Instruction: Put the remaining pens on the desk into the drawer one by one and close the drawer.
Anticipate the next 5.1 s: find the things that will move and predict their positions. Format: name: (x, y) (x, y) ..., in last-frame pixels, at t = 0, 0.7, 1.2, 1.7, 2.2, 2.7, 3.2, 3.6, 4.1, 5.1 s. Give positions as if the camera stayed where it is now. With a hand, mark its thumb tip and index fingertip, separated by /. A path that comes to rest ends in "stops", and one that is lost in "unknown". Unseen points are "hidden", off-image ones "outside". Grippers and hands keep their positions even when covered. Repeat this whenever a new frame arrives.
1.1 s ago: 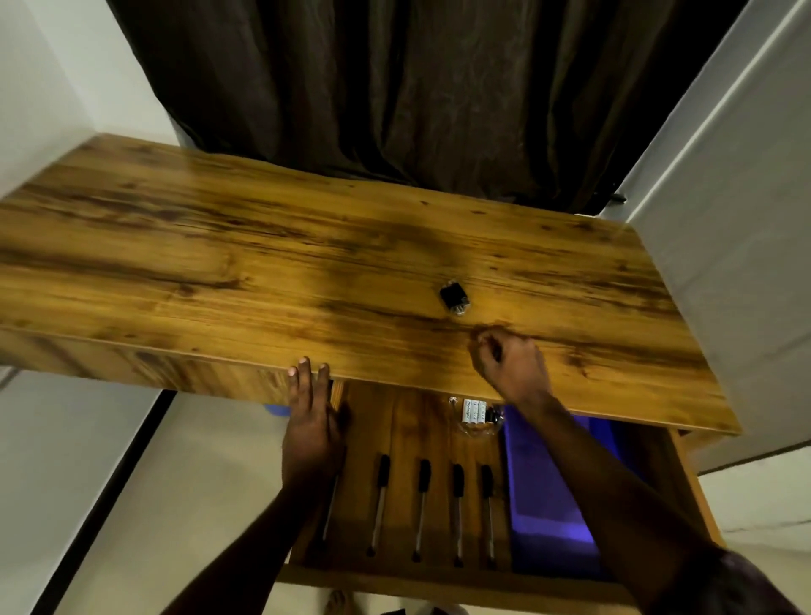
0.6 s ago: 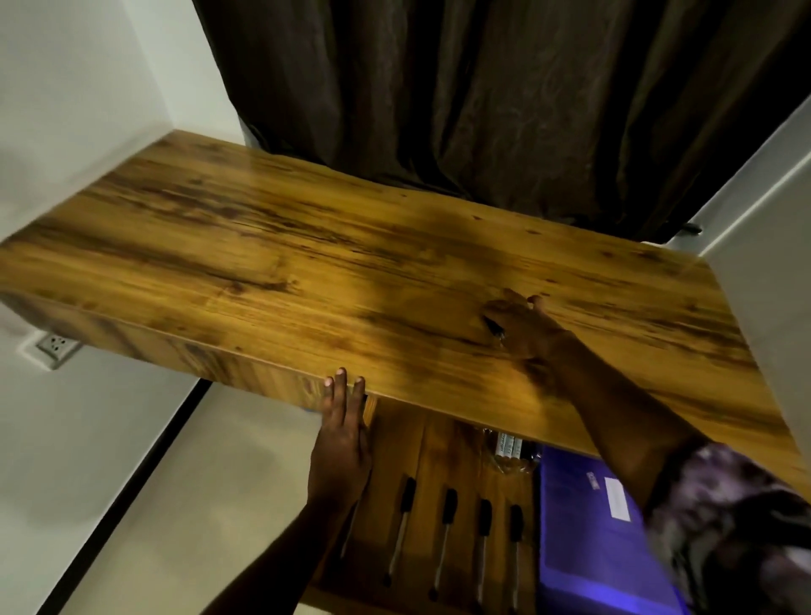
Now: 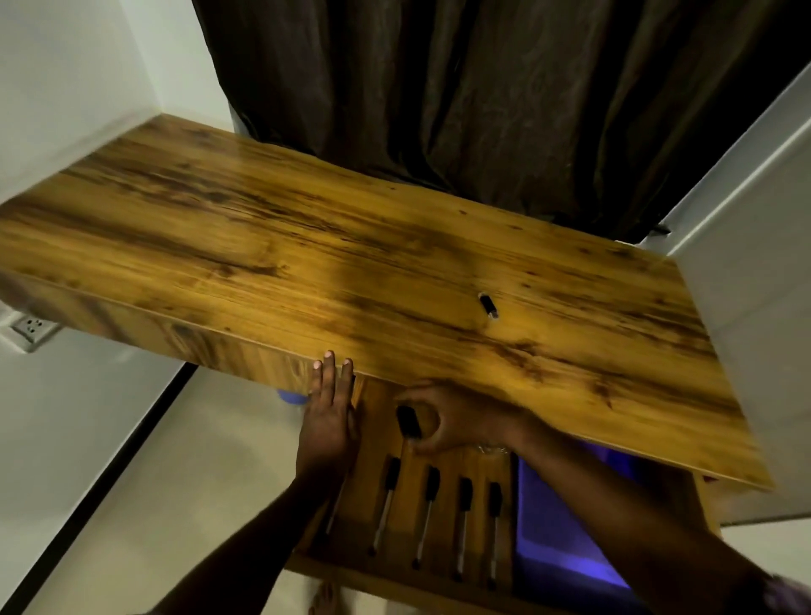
wide black pen drive: (408, 422) (378, 419) stops
slim black pen drive: (488, 306) (488, 306) (488, 306) (485, 337) (482, 371) (424, 436) (418, 436) (415, 426) stops
wooden desk drawer: (507, 514) (507, 514) (507, 514) (507, 514) (507, 514) (507, 514) (507, 514) (507, 514) (507, 514) (527, 555)
left hand: (350, 403)/(345, 361) (344, 429)/(339, 376) (350, 429)/(339, 377) (345, 427)/(341, 379) (346, 423)/(345, 381) (346, 426)/(345, 382) (346, 422)/(344, 386) (346, 422)/(341, 386) (345, 431)/(339, 392) outside/(402, 545)
right hand: (408, 449)/(396, 399) (362, 432)/(375, 395) (458, 330)/(449, 317) (480, 342)/(478, 334) (478, 388)/(470, 377) (427, 458)/(409, 423) (420, 455)/(407, 419) (415, 438)/(417, 400) (459, 479)/(449, 467) outside/(535, 612)

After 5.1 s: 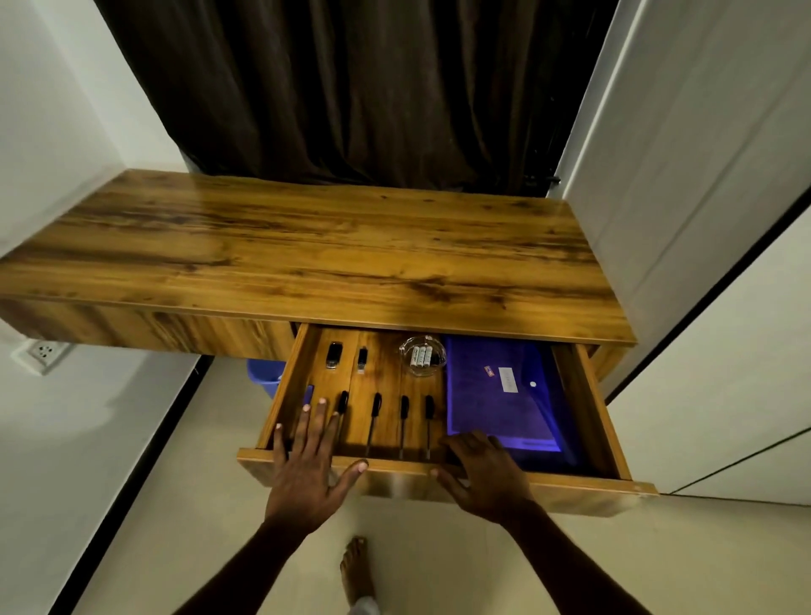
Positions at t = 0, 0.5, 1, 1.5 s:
wooden desk drawer: (441, 416) (441, 381) (434, 346) (428, 335)
left hand: (361, 466)/(334, 413) (373, 405)/(345, 361) (383, 338)/(369, 300) (383, 321)/(379, 298)
right hand: (433, 468)/(440, 443) (432, 403)/(446, 361) (436, 344)/(446, 312) (433, 326)/(441, 304)

